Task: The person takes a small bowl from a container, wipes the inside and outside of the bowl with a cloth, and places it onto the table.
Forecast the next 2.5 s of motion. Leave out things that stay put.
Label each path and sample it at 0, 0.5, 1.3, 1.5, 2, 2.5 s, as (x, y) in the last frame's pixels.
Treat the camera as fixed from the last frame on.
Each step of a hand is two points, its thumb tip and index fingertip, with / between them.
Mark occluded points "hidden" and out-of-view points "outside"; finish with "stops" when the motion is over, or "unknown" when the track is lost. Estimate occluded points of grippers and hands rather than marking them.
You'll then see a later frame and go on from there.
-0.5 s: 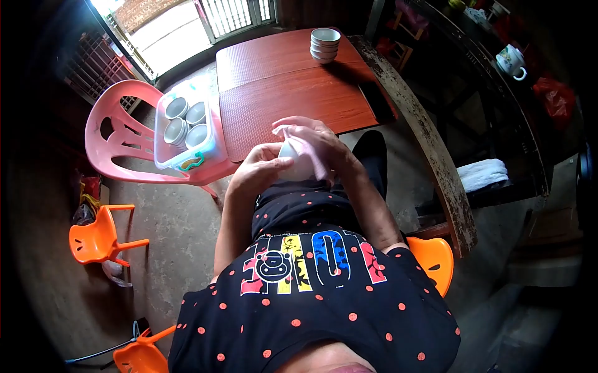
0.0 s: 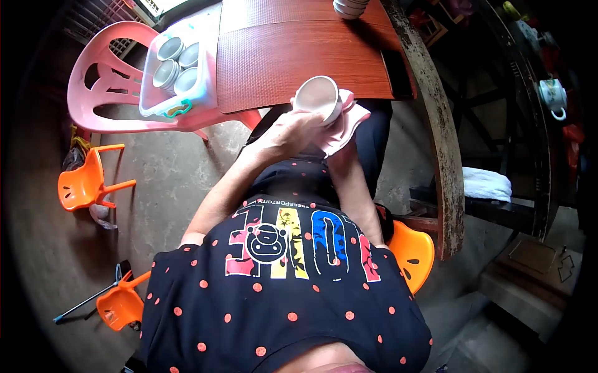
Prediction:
small white bowl: (317, 100) (282, 49) (278, 41) stops
pink cloth: (343, 125) (349, 107) (343, 78) (330, 82) (307, 92) (292, 95)
left hand: (316, 131)/(320, 122) (286, 68)/(290, 66) (349, 68)/(346, 51) (320, 65)/(320, 63) (293, 72)/(294, 74) (237, 74)/(246, 75)
right hand: (363, 103)/(316, 89) (380, 106)/(351, 94) (361, 71)/(339, 59) (366, 66)/(322, 59) (322, 97)/(325, 74) (355, 101)/(353, 92)

